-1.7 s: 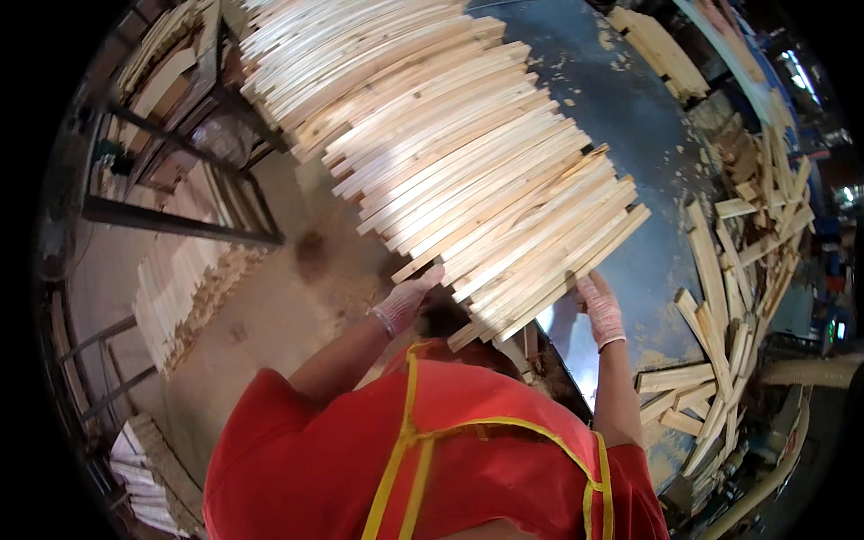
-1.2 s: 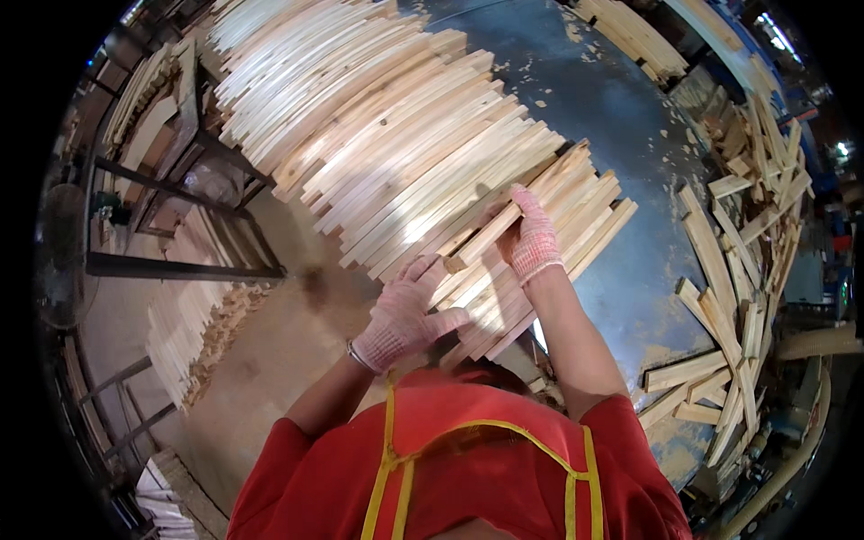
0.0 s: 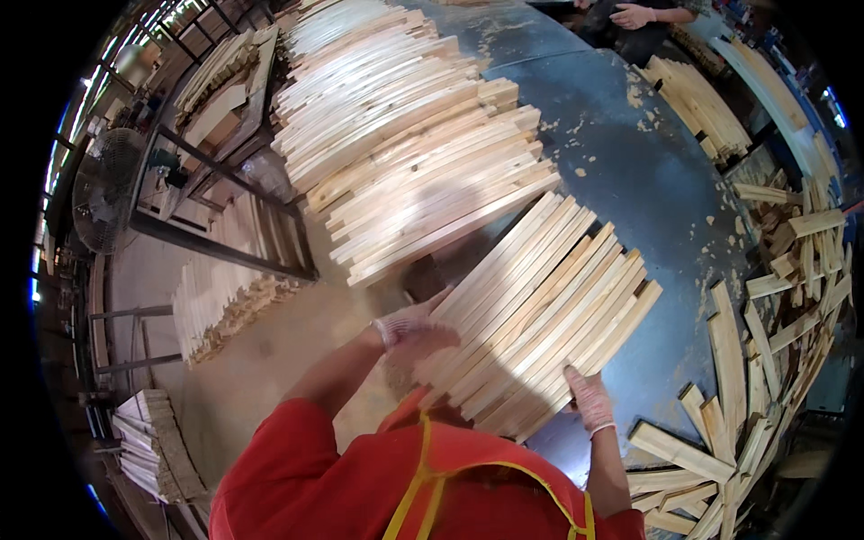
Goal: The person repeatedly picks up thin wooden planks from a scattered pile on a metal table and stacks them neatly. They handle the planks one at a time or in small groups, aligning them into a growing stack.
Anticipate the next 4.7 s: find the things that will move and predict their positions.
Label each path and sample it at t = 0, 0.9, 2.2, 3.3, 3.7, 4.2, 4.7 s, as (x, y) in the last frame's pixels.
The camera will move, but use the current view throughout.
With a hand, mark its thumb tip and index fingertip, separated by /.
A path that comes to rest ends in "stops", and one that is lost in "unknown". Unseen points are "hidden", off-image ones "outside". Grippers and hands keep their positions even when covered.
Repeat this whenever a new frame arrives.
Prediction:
bundle of pale wooden planks: (529, 313) (607, 133) (607, 89) stops
thin wooden plank: hidden hidden (591, 288) (493, 236) (493, 236) (493, 236) hidden
thin wooden plank: (682, 452) (682, 452) (678, 305) (730, 439) (690, 375) (653, 346) (511, 244)
thin wooden plank: hidden hidden hidden (690, 415) (631, 355) (602, 317) (492, 238)
left hand: (449, 330)/(449, 293) (568, 92)/(575, 100) (547, 316)/(568, 281) (474, 305)/(500, 267) (567, 377)/(593, 340) (555, 352)/(559, 330) (459, 321)/(462, 283)
right hand: (565, 367)/(583, 361) (668, 144)/(661, 146) (671, 325)/(690, 301) (657, 408)/(675, 427) (663, 395)/(685, 380) (624, 374)/(623, 367) (461, 299)/(471, 277)

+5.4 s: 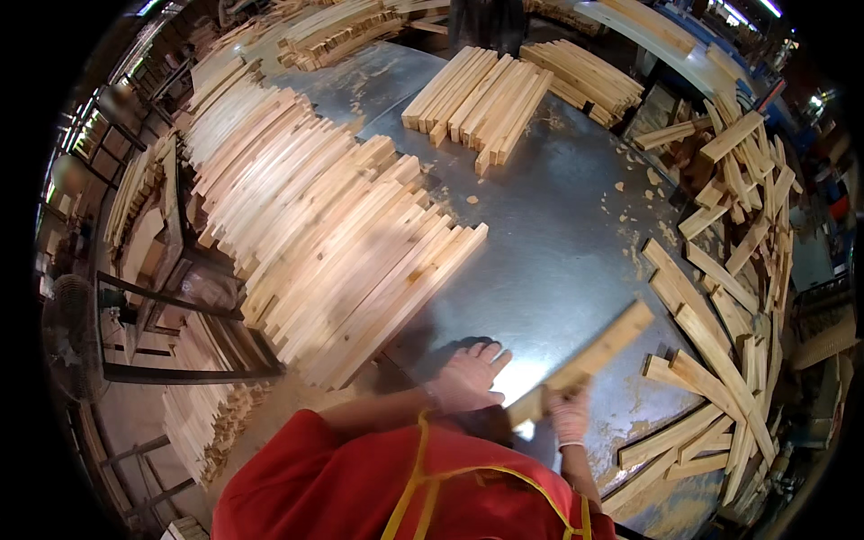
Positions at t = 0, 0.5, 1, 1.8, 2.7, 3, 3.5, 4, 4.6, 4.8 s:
thin wooden plank: (581, 364) (506, 323) (409, 309) (411, 292) hidden hidden hidden hidden hidden hidden
thin wooden plank: (729, 378) (705, 329) (565, 319) (403, 303) hidden hidden hidden hidden hidden hidden
thin wooden plank: hidden hidden (687, 407) (637, 405) (551, 279) (552, 280) (553, 285) (554, 275) (553, 272) (553, 282)
thin wooden plank: hidden hidden hidden hidden (491, 98) (500, 88) (508, 82) (510, 74) stops
left hand: (500, 397)/(504, 355) (465, 372)/(474, 338) (387, 359)/(383, 332) (416, 339)/(418, 306) (474, 131)/(474, 130) (488, 109)/(486, 108) (489, 105)/(493, 101) (494, 98)/(499, 91) (479, 85)/(478, 81) (500, 96)/(498, 90)
right hand: (549, 392)/(587, 378) (680, 359)/(701, 324) (585, 340)/(596, 328) (650, 383)/(684, 384) (534, 329)/(550, 300) (537, 335)/(552, 307) (536, 337)/(550, 311) (537, 325)/(547, 301) (533, 323)/(546, 297) (530, 327)/(542, 303)

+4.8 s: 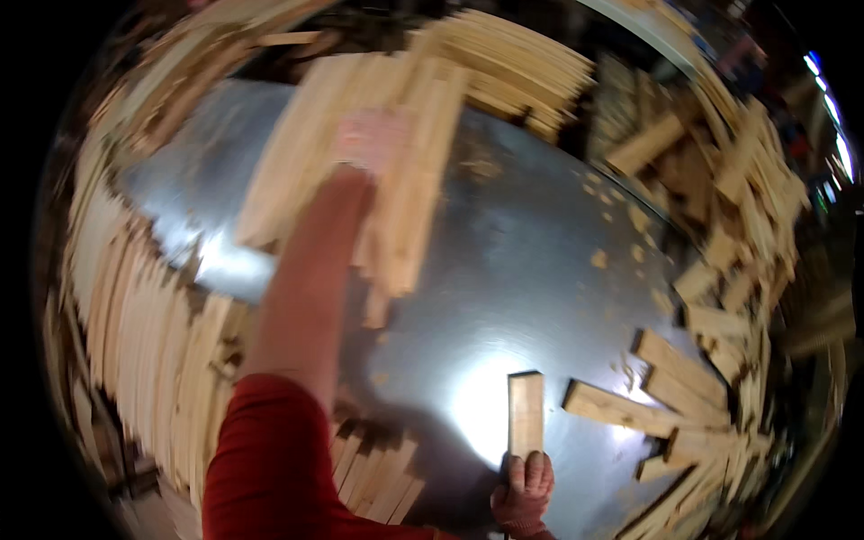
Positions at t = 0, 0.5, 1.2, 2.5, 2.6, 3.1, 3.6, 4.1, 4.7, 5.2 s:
thin wooden plank: (527, 445) (524, 452) (639, 502) (389, 529) (389, 529) hidden hidden hidden hidden hidden
thin wooden plank: (402, 84) (359, 58) (837, 267) hidden hidden hidden hidden hidden hidden hidden
thin wooden plank: hidden hidden hidden (472, 510) (419, 499) (394, 511) (394, 511) (394, 511) hidden hidden
thin wooden plank: hidden hidden hidden outside outside (679, 500) outside outside outside (394, 538)
thin wooden plank: hidden hidden hidden (689, 446) (689, 446) (689, 446) (684, 447) (548, 494) outside outside
left hand: (388, 132)/(384, 120) (298, 100)/(292, 75) (786, 326)/(773, 324) outside outside outside outside/(552, 528) outside outside outside
right hand: (505, 485)/(515, 458) (501, 481)/(510, 457) (608, 489)/(640, 457) (477, 482)/(476, 474) (407, 509)/(421, 484) (656, 502)/(664, 480) (658, 460)/(667, 435) (568, 468)/(557, 459) outside/(423, 517) outside/(418, 525)

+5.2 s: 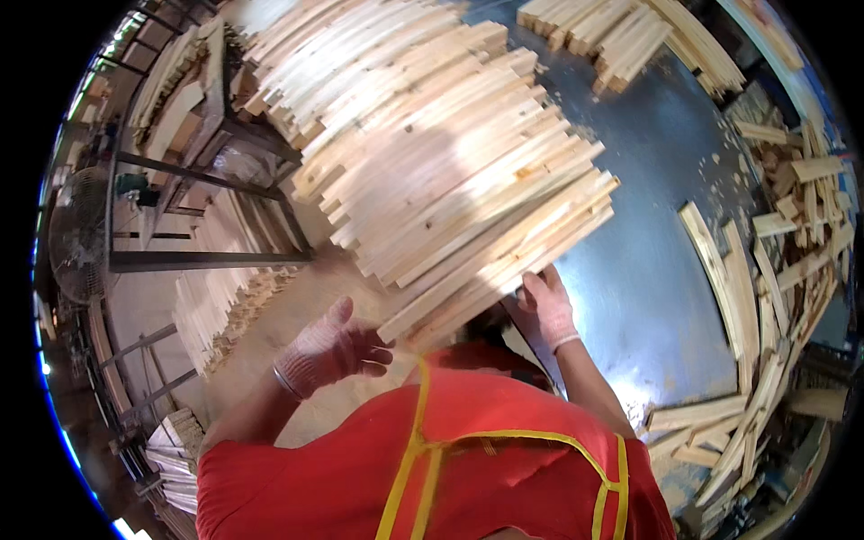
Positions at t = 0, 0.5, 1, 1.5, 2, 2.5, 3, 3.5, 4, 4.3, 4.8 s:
thin wooden plank: (479, 256) (478, 193) (360, 96) (355, 90) stops
thin wooden plank: hidden hidden hidden (533, 235) (452, 93) (390, 102) stops
bundle of pale wooden planks: hidden hidden hidden (471, 194) (471, 194) (471, 194) (499, 233) (509, 234) (635, 64) (513, 215) (507, 212)
left hand: (337, 286)/(387, 324) (413, 271)/(426, 235) (367, 131)/(351, 104) (474, 283)/(477, 236) (473, 76)/(484, 49) (328, 235)/(308, 219) (373, 243)/(378, 234) (484, 210)/(485, 201) (542, 109)/(556, 84) (452, 172)/(476, 145) (389, 264)/(398, 249)
right hand: (527, 275)/(526, 263) (531, 271)/(536, 247) (598, 197)/(606, 164) (580, 189)/(605, 170) (472, 259)/(518, 257) (482, 277)/(510, 263) (548, 254)/(573, 248) (550, 258)/(570, 256) (675, 213)/(728, 207) (522, 272)/(559, 249) (529, 250)/(546, 237)

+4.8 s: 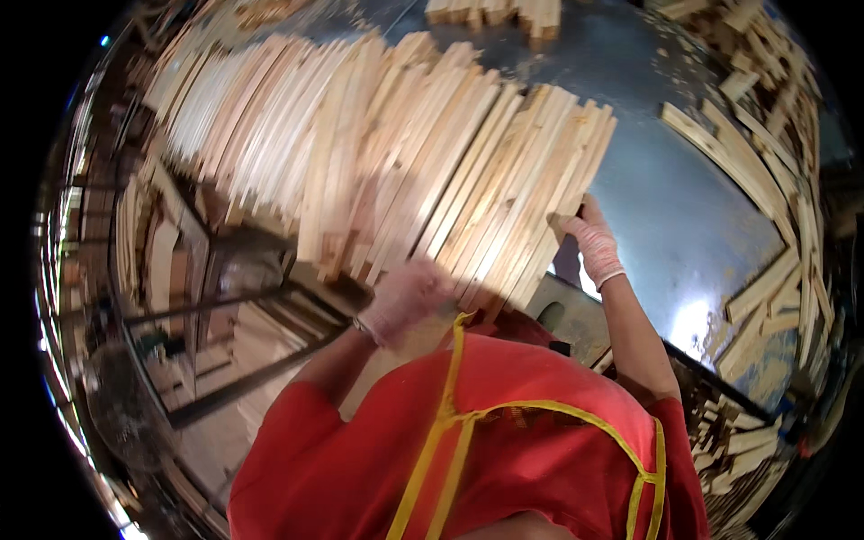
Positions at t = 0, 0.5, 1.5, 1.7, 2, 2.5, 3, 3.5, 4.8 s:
bundle of pale wooden planks: (520, 196) (512, 198) (512, 154) stops
thin wooden plank: hidden hidden (601, 211) (702, 177) hidden hidden hidden hidden hidden
thin wooden plank: (763, 283) (763, 283) (763, 283) (763, 283) (766, 277) (782, 277) (782, 277) (782, 277) hidden
thin wooden plank: hidden hidden (827, 292) (827, 292) (827, 292) (825, 295) (841, 170) hidden hidden
thin wooden plank: (722, 155) (722, 155) (722, 155) (722, 155) (722, 155) (722, 155) (722, 155) (731, 182) hidden
thin wooden plank: hidden hidden (753, 184) (753, 184) (753, 184) (753, 184) (753, 184) (749, 189) (709, 236)
left hand: (442, 295)/(442, 278) (427, 286)/(447, 286) (534, 311)/(542, 290) (646, 264)/(647, 243) (801, 85)/(786, 58) (706, 270)/(696, 252) (715, 259)/(712, 229) (693, 188)/(691, 158) (680, 249)/(668, 211)
right hand: (560, 219)/(566, 200) (552, 232)/(569, 198) (597, 271)/(602, 247) (666, 285)/(668, 269) (767, 269)/(761, 261) (806, 271)/(803, 271) (834, 183)/(832, 179) (766, 234)/(769, 209) (707, 265)/(722, 252)

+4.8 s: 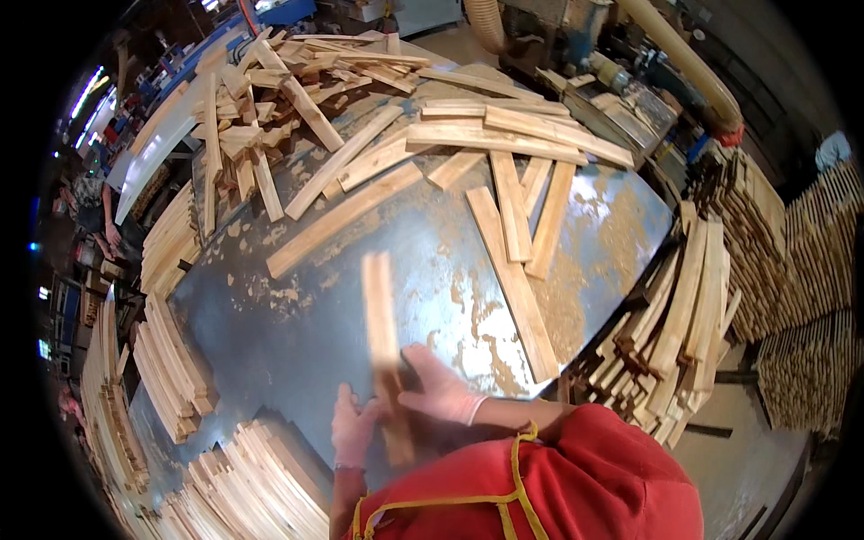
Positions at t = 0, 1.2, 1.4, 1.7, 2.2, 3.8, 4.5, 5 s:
thin wooden plank: (386, 354) (363, 320) (371, 317) (381, 304) (362, 390) hidden hidden hidden
small bunch of wooden planks: (520, 132) (493, 160) (494, 167) (461, 223) (388, 359) (339, 444) (327, 466) (345, 462)
left hand: (381, 407)/(350, 389) (392, 331)/(366, 314) (395, 334)/(368, 314) (394, 317)/(379, 306) (384, 420)/(360, 395) (357, 475)/(339, 469) (369, 493)/(317, 481) (347, 496)/(315, 489)
right hand: (404, 387)/(409, 342) (512, 106)/(528, 92) (525, 123)/(529, 124) (507, 222)/(507, 211) (424, 402)/(425, 377) (342, 456)/(357, 430) (361, 495)/(363, 476) (351, 443)/(344, 433)

